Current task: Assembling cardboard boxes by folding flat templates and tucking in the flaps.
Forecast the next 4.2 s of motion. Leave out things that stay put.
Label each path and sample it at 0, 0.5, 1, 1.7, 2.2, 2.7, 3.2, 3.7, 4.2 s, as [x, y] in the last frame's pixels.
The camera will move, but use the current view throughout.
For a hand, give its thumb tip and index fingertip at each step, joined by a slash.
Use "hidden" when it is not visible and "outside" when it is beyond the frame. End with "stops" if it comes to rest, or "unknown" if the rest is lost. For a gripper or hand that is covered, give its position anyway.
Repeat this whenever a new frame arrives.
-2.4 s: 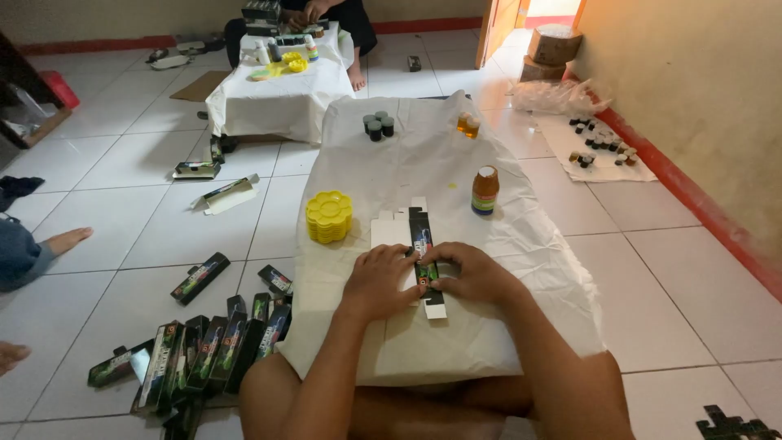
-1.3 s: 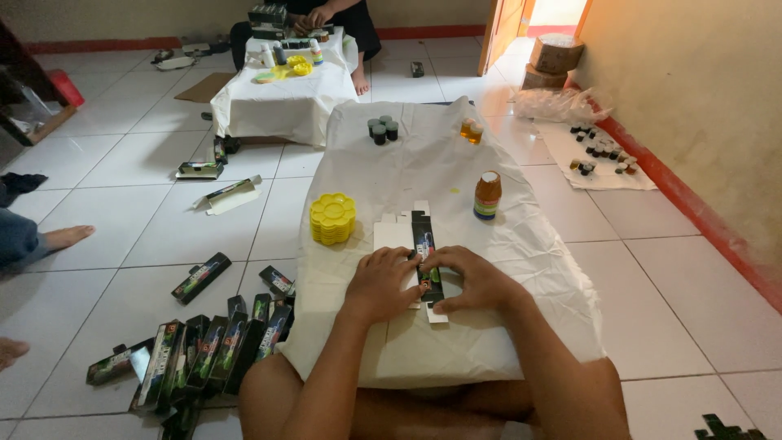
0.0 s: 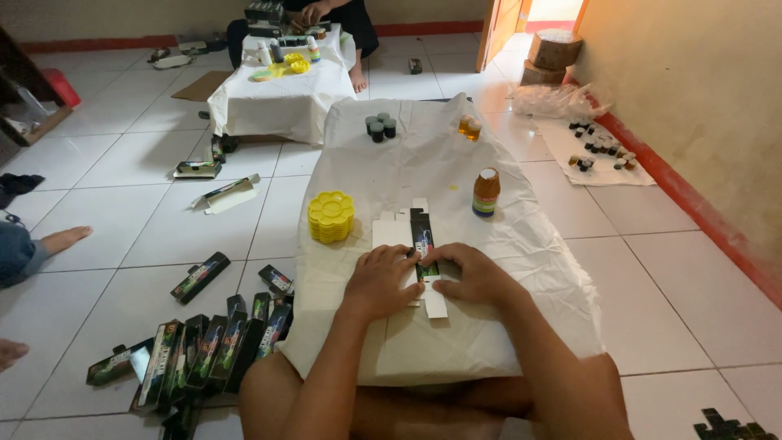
left hand: [424, 283]/[419, 255] [415, 274]/[420, 256] [404, 275]/[406, 256] [430, 284]/[415, 263] [427, 286]/[412, 266] stops
right hand: [437, 291]/[428, 264] [435, 280]/[427, 267] [431, 279]/[429, 273] [431, 282]/[420, 251] [426, 261]/[422, 263] [421, 254]/[422, 246] [421, 256]/[422, 244] [416, 243]/[422, 219] [415, 238]/[426, 207]

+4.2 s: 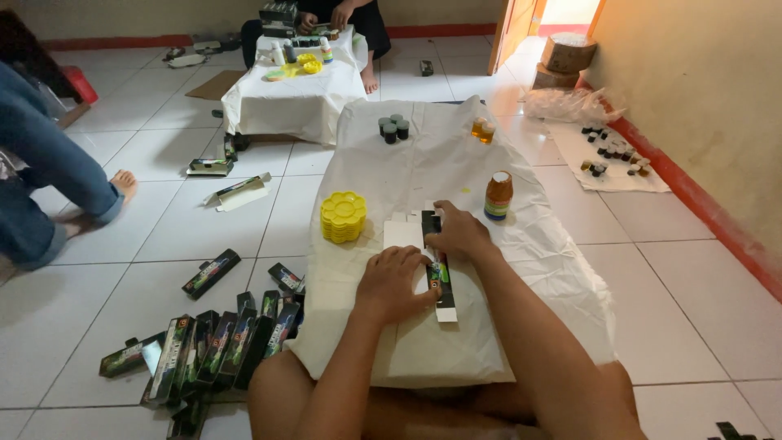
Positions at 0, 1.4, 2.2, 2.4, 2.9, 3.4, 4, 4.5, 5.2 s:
left hand: [440, 290]/[428, 263] [437, 264]/[428, 265] stops
right hand: [426, 238]/[438, 206] [438, 235]/[435, 229] [440, 229]/[431, 222] [436, 228]/[428, 227] [438, 229]/[429, 227] [440, 228]/[433, 226] [448, 224]/[444, 226] [447, 227]/[442, 227] [438, 234]/[431, 230]

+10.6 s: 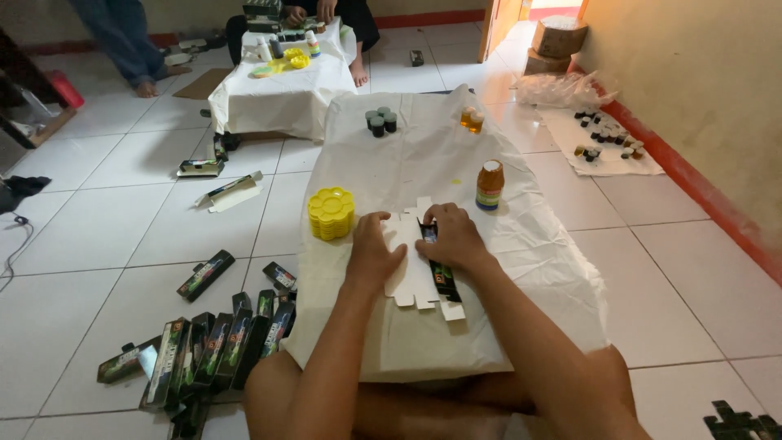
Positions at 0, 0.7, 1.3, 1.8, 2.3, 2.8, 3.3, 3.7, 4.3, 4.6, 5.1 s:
black and white cardboard box template: [415, 262] [422, 265] [425, 268] [425, 269] [431, 277] [428, 282] [428, 284] [430, 283] [419, 282] stops
left hand: [400, 248]/[386, 216] [397, 246]/[384, 206] [385, 246]/[379, 205] [388, 248]/[386, 208] [398, 233]/[405, 214] [399, 225]/[403, 214] [401, 231]/[396, 207] [399, 233]/[392, 204] [390, 232]/[388, 207] [391, 240]/[389, 209] [387, 242]/[387, 210]
right hand: [413, 245]/[428, 225] [442, 235]/[434, 215] [446, 239]/[445, 194] [444, 226]/[448, 195] [435, 226]/[431, 215] [424, 229]/[417, 220] [424, 226]/[424, 225] [427, 228]/[427, 226] [425, 230]/[423, 230] [424, 231]/[425, 229] [431, 242]/[421, 217]

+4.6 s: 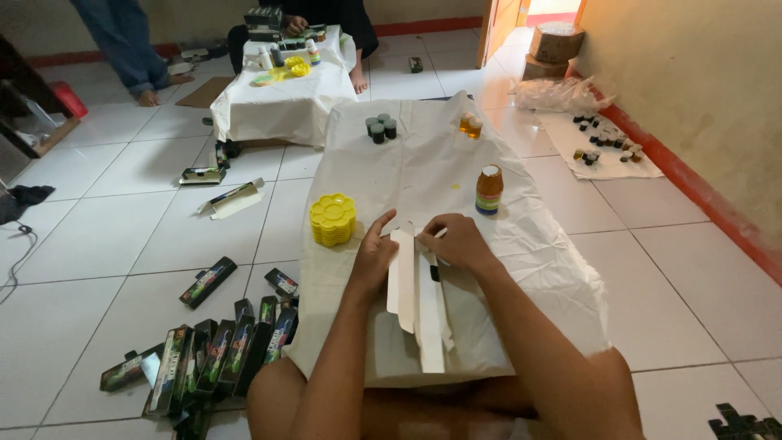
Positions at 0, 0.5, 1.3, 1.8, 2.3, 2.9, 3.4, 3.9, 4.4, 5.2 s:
black and white cardboard box template: [420, 293] [421, 291] [403, 275] [460, 218] [432, 258] [426, 263] [429, 270] [432, 274] [432, 275] [427, 281]
left hand: [390, 247]/[389, 216] [387, 249]/[386, 217] [369, 224]/[380, 213] [407, 242]/[383, 215] [380, 225]/[368, 211] [406, 256]/[392, 220] [394, 258]/[386, 218] [401, 252]/[392, 216] [401, 251]/[390, 212] [402, 250]/[397, 213]
right hand: [423, 238]/[424, 236] [430, 249]/[420, 224] [446, 242]/[444, 228] [515, 231]/[527, 200] [461, 286]/[469, 280] [427, 242]/[428, 212] [444, 249]/[437, 207] [448, 249]/[444, 210] [447, 250]/[445, 213] [442, 246]/[440, 219]

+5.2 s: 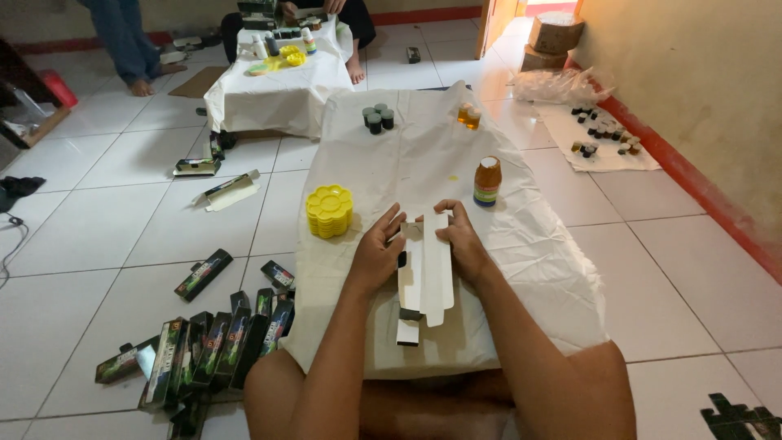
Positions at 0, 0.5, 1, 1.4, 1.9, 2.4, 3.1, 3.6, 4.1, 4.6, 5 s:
black and white cardboard box template: [425, 271] [427, 273] [427, 278] [429, 281] [413, 290] [421, 286] [407, 293] [409, 298] [418, 304] [442, 294] [429, 229]
left hand: [400, 240]/[395, 202] [401, 236]/[401, 210] [399, 238]/[404, 218] [400, 236]/[397, 217] [405, 236]/[403, 223] [407, 243]/[404, 226] [413, 247]/[407, 226] [414, 246]/[403, 232] [412, 252]/[409, 239] [416, 251]/[409, 241] [379, 225]/[366, 219]
right hand: [440, 236]/[439, 208] [442, 237]/[443, 211] [440, 240]/[437, 216] [441, 243]/[439, 218] [425, 240]/[429, 229] [432, 237]/[441, 225] [423, 241]/[417, 226] [424, 246]/[413, 236] [420, 255]/[420, 246] [424, 230]/[424, 215] [482, 203]/[466, 204]

